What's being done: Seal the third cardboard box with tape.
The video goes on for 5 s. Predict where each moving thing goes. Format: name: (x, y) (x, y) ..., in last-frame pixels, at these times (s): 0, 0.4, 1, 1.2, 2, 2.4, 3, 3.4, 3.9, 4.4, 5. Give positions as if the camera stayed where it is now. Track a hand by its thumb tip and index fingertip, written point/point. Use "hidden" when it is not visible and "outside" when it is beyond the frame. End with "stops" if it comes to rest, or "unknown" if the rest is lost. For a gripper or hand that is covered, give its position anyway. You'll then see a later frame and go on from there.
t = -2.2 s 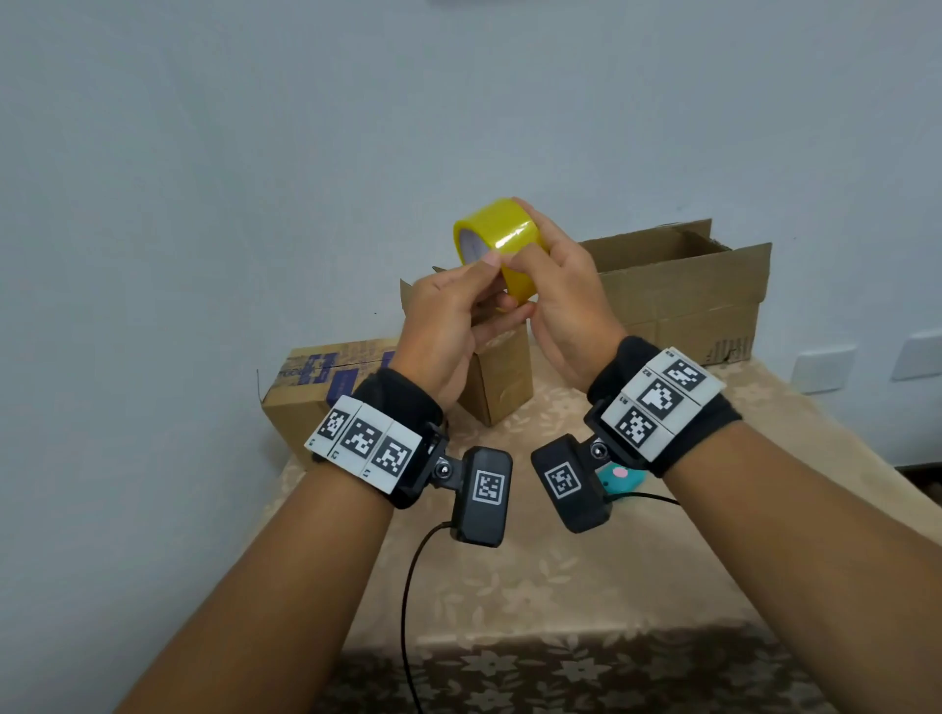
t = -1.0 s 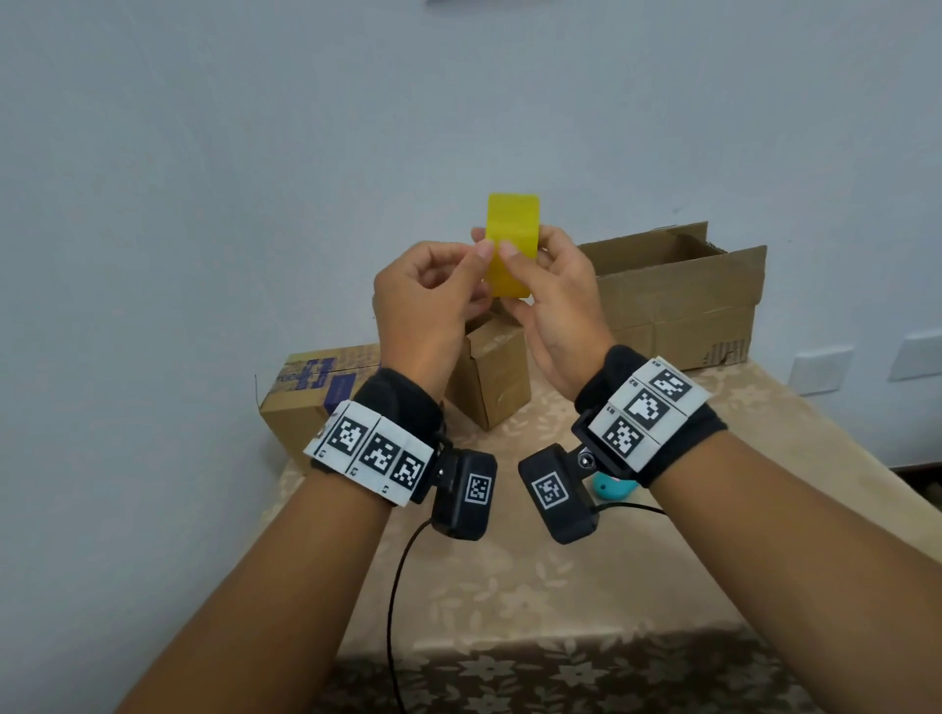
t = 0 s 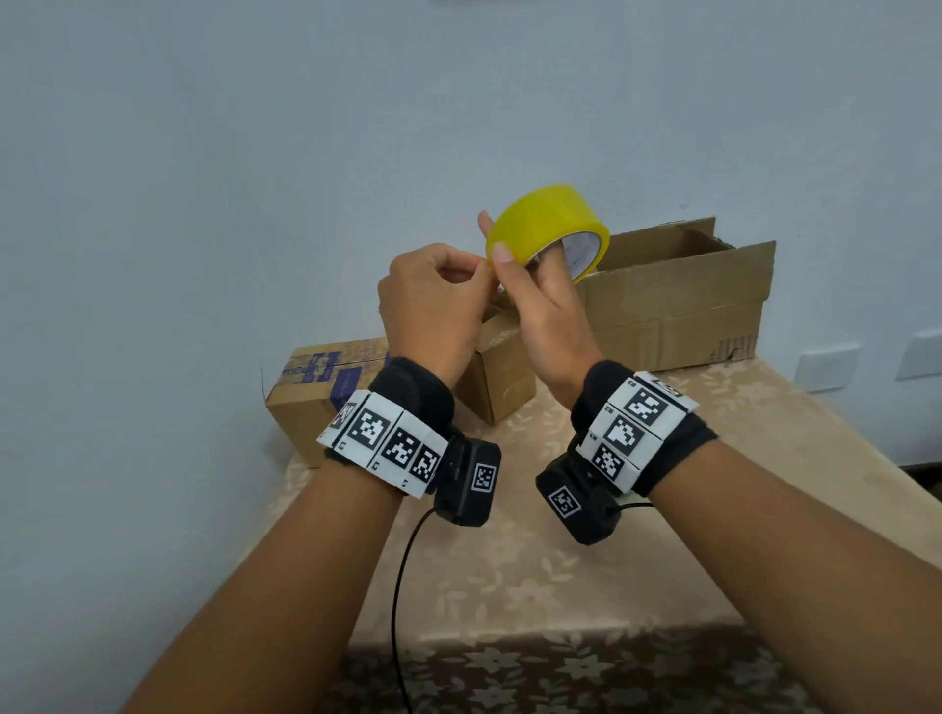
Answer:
left hand: (496, 246)/(493, 268) (481, 279)/(477, 284) (490, 246)/(498, 254) (485, 247)/(490, 258) (495, 244)/(487, 257) (498, 249)/(492, 258) (487, 251)/(494, 266) (483, 267)/(482, 282) (489, 256)/(501, 262) (487, 259)/(480, 279) (492, 256)/(502, 282)
right hand: (497, 253)/(499, 216) (515, 239)/(502, 216) (515, 241)/(485, 222) (510, 245)/(481, 225) (535, 232)/(496, 234) (538, 231)/(499, 235) (505, 245)/(482, 222) (502, 252)/(475, 228) (515, 240)/(491, 224) (502, 251)/(477, 233) (546, 227)/(511, 228)

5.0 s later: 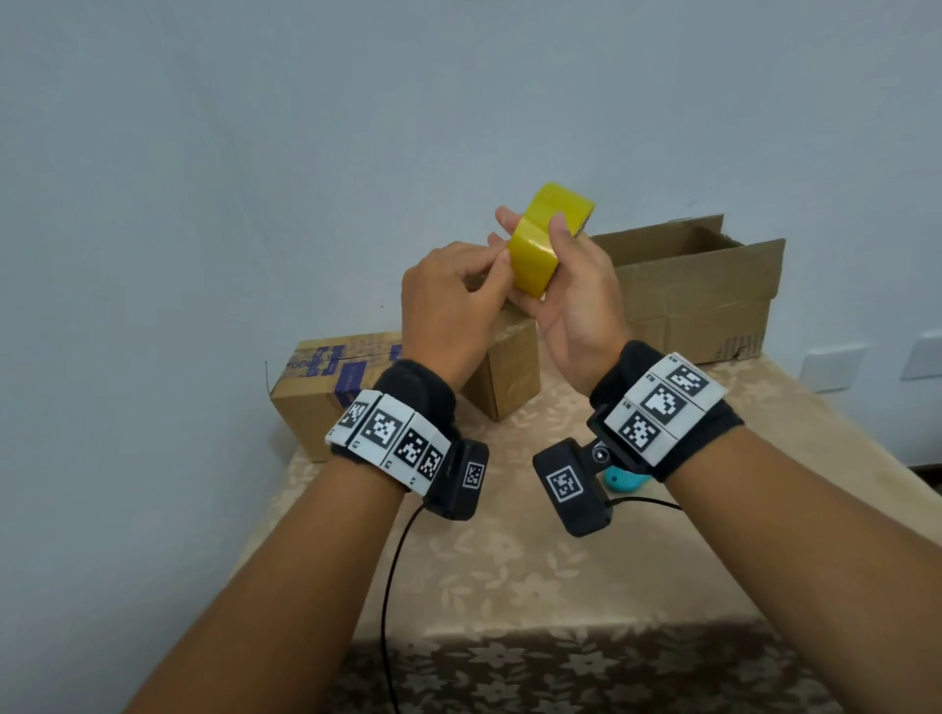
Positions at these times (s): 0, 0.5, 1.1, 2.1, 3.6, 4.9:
yellow tape roll: (548, 238) (541, 236) (488, 210) (491, 198) (488, 241) (488, 256)
left hand: (501, 250)/(510, 276) (495, 250)/(512, 263) (460, 209)/(494, 230) (471, 203)/(506, 224) (463, 219)/(484, 234) (466, 220)/(492, 236)
right hand: (555, 221)/(519, 222) (548, 214)/(521, 221) (509, 208)/(527, 165) (505, 239)/(540, 158) (507, 254)/(512, 241) (513, 253)/(526, 242)

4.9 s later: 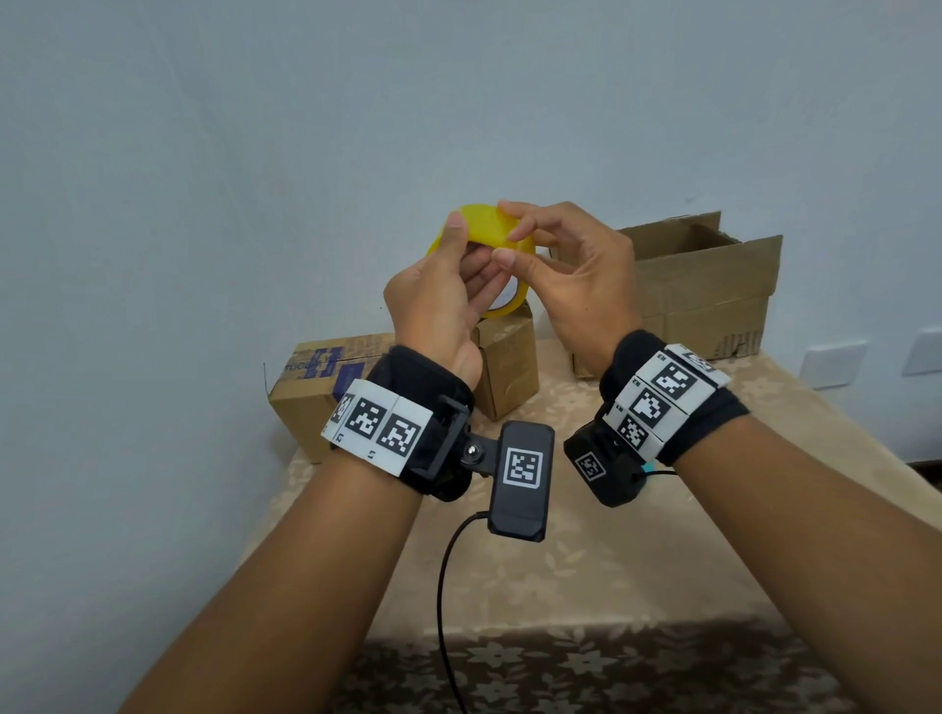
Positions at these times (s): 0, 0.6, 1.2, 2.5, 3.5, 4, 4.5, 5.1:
yellow tape roll: (483, 256) (486, 255) (480, 250) (480, 228) (467, 170) (474, 174) (479, 180) (459, 145)
left hand: (459, 221)/(486, 237) (465, 225)/(488, 241) (463, 216)/(483, 236) (466, 208)/(495, 230) (495, 198)/(505, 237) (502, 201)/(513, 239) (507, 205)/(514, 253) (460, 175)/(488, 199)
right hand: (508, 253)/(520, 242) (504, 261)/(520, 249) (498, 258)/(518, 245) (495, 249)/(521, 246) (511, 231)/(510, 263) (517, 233)/(521, 268) (515, 228)/(523, 271) (539, 257)/(530, 285)

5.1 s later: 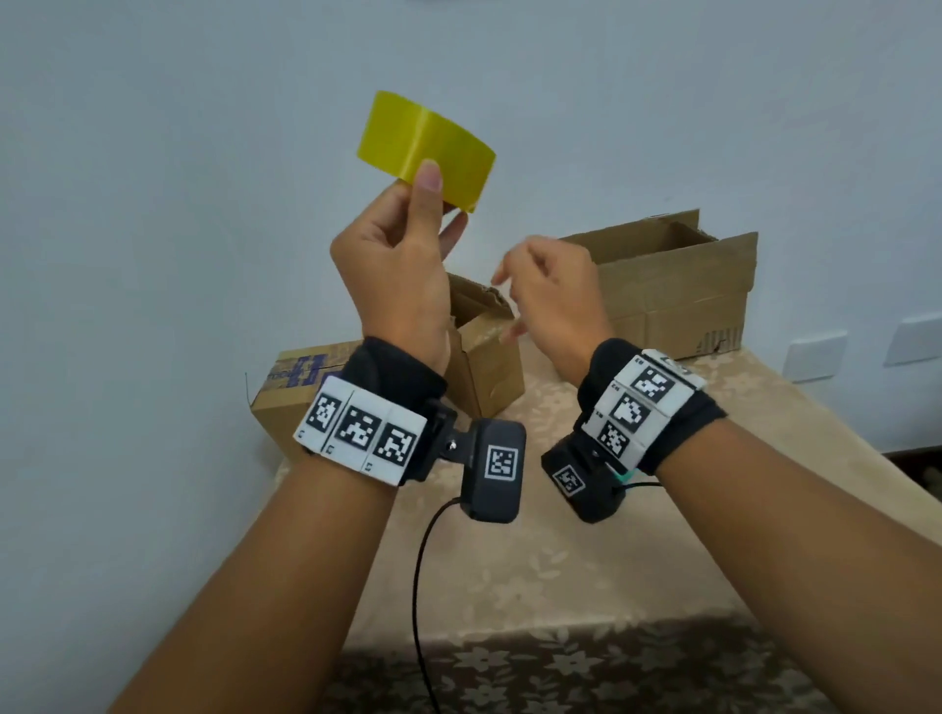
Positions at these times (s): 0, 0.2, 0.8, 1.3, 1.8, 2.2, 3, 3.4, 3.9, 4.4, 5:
yellow tape roll: (427, 152) (438, 170) (442, 168) (458, 194) (441, 182) (446, 164) (420, 199) (423, 203) (462, 239) (481, 232) (466, 245)
left hand: (429, 182)/(459, 204) (440, 199)/(463, 242) (461, 201)/(477, 240) (459, 218)/(478, 262) (443, 213)/(461, 256) (448, 214)/(469, 244) (443, 230)/(459, 249) (432, 233)/(449, 249) (464, 242)/(470, 248) (464, 250)/(482, 242) (441, 235)/(467, 254)
right hand: (515, 261)/(506, 288) (492, 223)/(484, 246) (488, 237)/(481, 252) (493, 249)/(502, 272) (478, 249)/(464, 263) (477, 244)/(471, 255) (458, 223)/(460, 244) (457, 254)/(460, 264) (494, 224)/(476, 244) (494, 221)/(483, 237) (482, 245)/(473, 257)

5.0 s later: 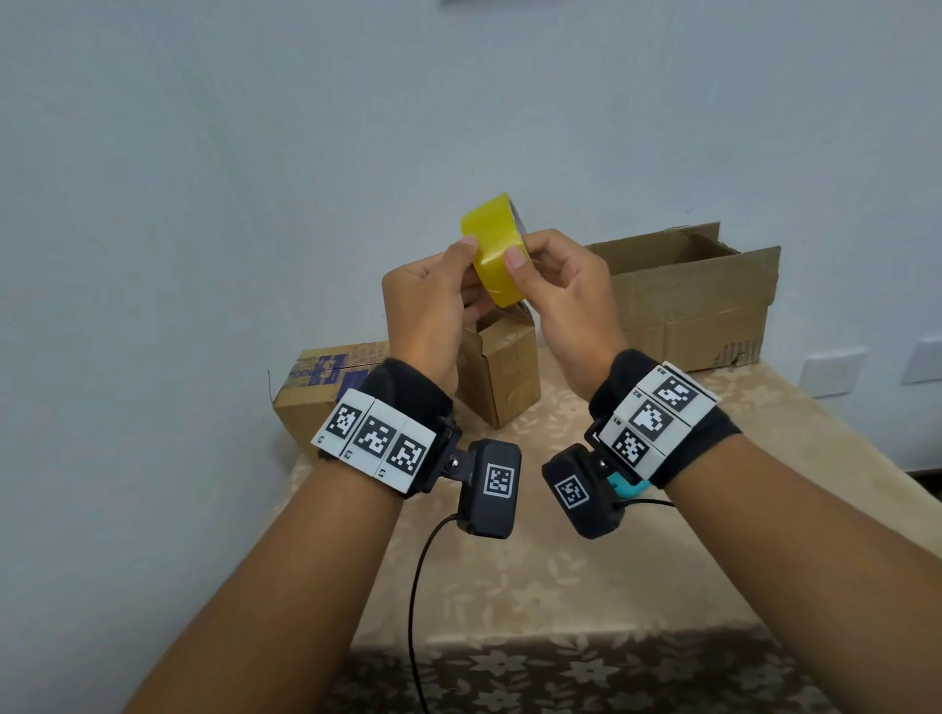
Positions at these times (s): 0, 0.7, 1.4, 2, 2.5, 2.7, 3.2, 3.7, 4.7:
yellow tape roll: (496, 250) (491, 258) (504, 249) (499, 246) (544, 233) (546, 241) (545, 244) (539, 248) (551, 246)
left hand: (471, 240)/(497, 259) (461, 255)/(497, 266) (499, 262)/(520, 230) (498, 268)/(508, 225) (489, 253)/(486, 253) (490, 253)/(499, 261) (492, 264)/(502, 275) (495, 270)/(492, 282) (513, 266)/(500, 279)
right hand: (511, 251)/(501, 262) (515, 257)/(499, 262) (521, 245)/(507, 253) (517, 235)/(497, 246) (514, 250)/(521, 231) (505, 265)/(511, 243) (514, 244)/(510, 235) (511, 248)/(500, 243) (539, 242)/(526, 230)

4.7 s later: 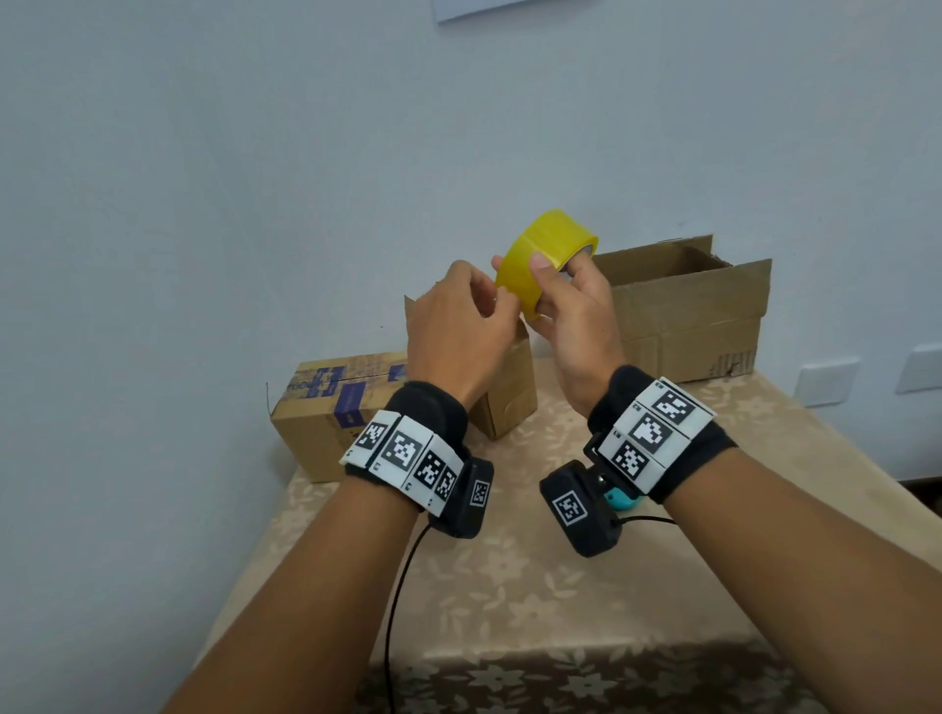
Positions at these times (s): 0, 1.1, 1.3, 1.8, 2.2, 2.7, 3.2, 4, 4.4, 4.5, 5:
yellow tape roll: (546, 261) (531, 262) (529, 264) (552, 251) (553, 248) (543, 247) (536, 247) (555, 242) (551, 243) (548, 244) (541, 269)
left hand: (509, 280)/(495, 292) (494, 296)/(485, 317) (497, 301)/(483, 320) (522, 281)/(512, 304) (504, 275)/(503, 298) (504, 286)/(493, 299) (496, 288)/(484, 307) (483, 270)/(501, 290) (494, 268)/(492, 292) (491, 278)/(489, 299) (489, 276)/(483, 293)
right hand: (533, 257)/(521, 246) (522, 261)/(505, 254) (516, 260)/(503, 266) (547, 241)/(531, 236) (551, 235)/(536, 234) (535, 242)/(522, 244) (512, 236)/(504, 251) (566, 218)/(547, 223) (515, 252)/(536, 220) (522, 239)/(535, 219) (526, 246)/(508, 251)

